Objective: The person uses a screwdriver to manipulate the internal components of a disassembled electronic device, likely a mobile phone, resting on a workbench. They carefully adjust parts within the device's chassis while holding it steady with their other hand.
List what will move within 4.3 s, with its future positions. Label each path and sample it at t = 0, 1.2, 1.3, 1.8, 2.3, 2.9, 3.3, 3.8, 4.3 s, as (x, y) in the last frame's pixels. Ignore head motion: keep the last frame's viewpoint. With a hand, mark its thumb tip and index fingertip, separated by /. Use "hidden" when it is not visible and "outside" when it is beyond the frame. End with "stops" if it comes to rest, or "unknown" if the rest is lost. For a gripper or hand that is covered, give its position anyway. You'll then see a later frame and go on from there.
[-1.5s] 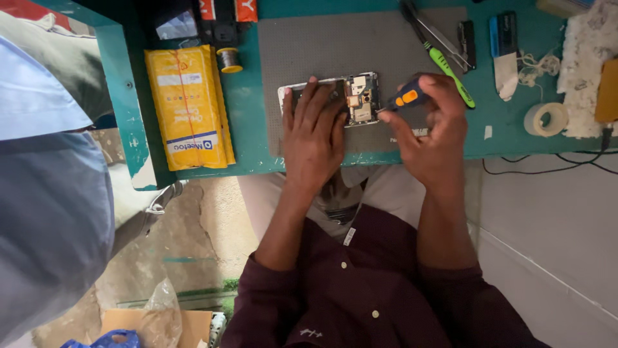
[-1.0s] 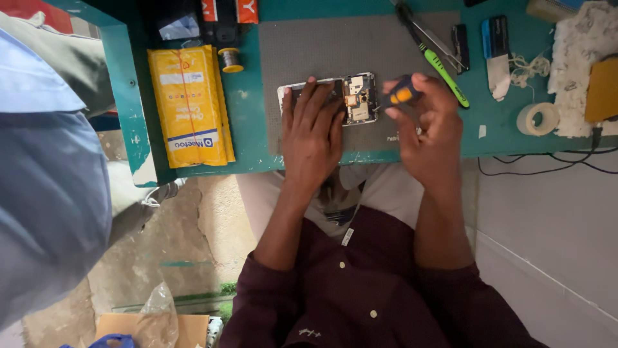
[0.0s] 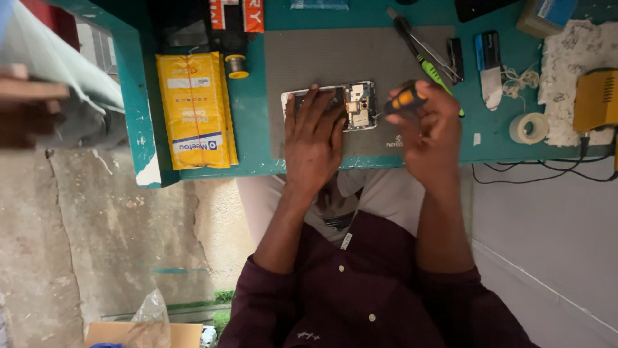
dark blue and orange screwdriver: (404, 100) (397, 99) (401, 99) (398, 100) (404, 101) (408, 98) (422, 95) stops
right hand: (388, 119)/(420, 86) (377, 119)/(408, 87) (384, 116)/(411, 81) (382, 122)/(411, 91) (389, 117)/(422, 88) (386, 118)/(421, 82) (393, 111)/(444, 78) (392, 105)/(448, 86) (392, 105)/(448, 88)

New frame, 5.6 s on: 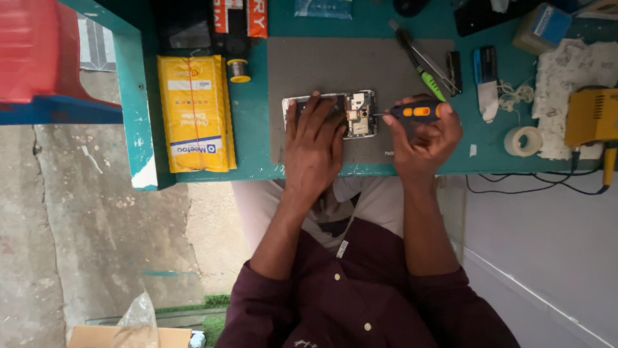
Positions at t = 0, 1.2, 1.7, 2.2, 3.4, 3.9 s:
dark blue and orange screwdriver: (415, 111) (389, 102) (386, 111) (387, 104) (390, 104) (393, 106)
right hand: (386, 117)/(441, 104) (383, 112)/(397, 90) (385, 115)/(392, 96) (380, 114)/(393, 88) (383, 117)/(406, 95) (377, 122)/(411, 91)

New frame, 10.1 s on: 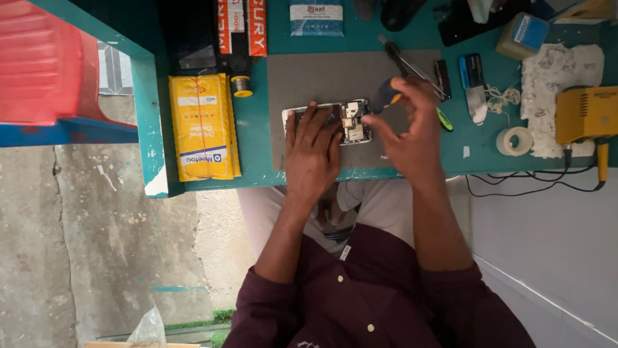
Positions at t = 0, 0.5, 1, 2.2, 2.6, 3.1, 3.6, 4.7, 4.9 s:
dark blue and orange screwdriver: (386, 97) (392, 99) (385, 101) (418, 93) (419, 87) (411, 88) (376, 80) (389, 78) (388, 73)
right hand: (367, 119)/(399, 84) (376, 120)/(407, 87) (367, 126)/(397, 90) (390, 105)/(448, 83) (391, 97)/(450, 77) (385, 101)/(436, 78) (363, 96)/(384, 65) (379, 82)/(400, 56) (378, 84)/(395, 58)

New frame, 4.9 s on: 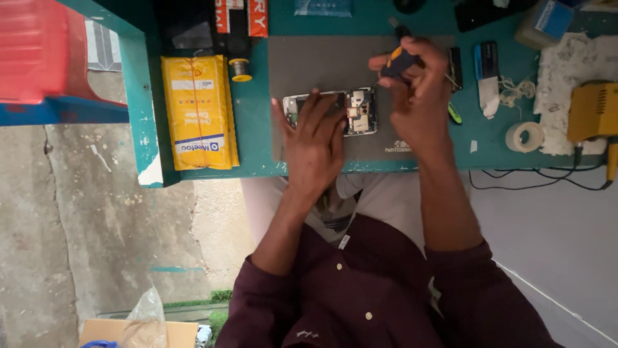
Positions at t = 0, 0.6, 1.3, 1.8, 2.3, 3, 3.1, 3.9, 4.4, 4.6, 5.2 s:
dark blue and orange screwdriver: (398, 62) (392, 62) (394, 63) (387, 63) (388, 65) (387, 72) (396, 68) (394, 76) (387, 68) (396, 70) (397, 75)
left hand: (340, 122)/(343, 110) (366, 80)/(377, 75) (372, 78)/(375, 74) (371, 81)/(372, 74) (371, 84)/(370, 78) (366, 82)/(375, 75) (369, 80)/(374, 75) (369, 84)/(366, 77) (366, 80)/(376, 76) (367, 79)/(374, 76) (372, 85)/(371, 78)
right hand: (386, 74)/(407, 46) (374, 80)/(404, 48) (388, 75)/(402, 43) (371, 79)/(399, 42) (366, 80)/(399, 42) (371, 86)/(399, 57) (372, 80)/(408, 56) (368, 80)/(392, 51) (380, 82)/(392, 52) (373, 80)/(401, 49) (372, 79)/(399, 51)

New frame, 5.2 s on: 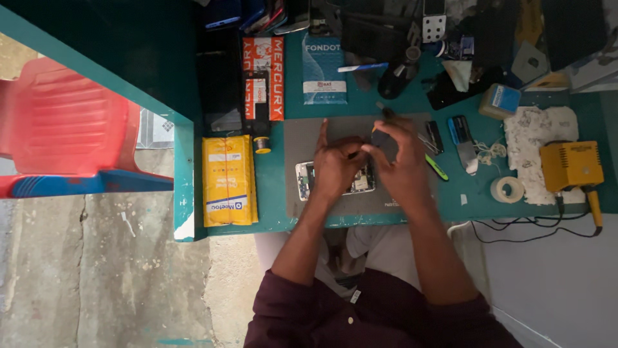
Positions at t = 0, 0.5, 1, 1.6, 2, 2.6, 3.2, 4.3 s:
left hand: (367, 153)/(366, 147) (363, 150)/(367, 144) (366, 150)/(365, 148) (352, 143)/(362, 137) (354, 144)/(362, 140) (354, 148)/(365, 141) (357, 152)/(369, 144) (358, 154)/(367, 147)
right hand: (364, 147)/(381, 125) (365, 152)/(374, 127) (372, 152)/(380, 126) (376, 150)/(394, 121) (377, 152)/(391, 121) (368, 148)/(387, 119) (369, 152)/(392, 123) (371, 153)/(394, 120)

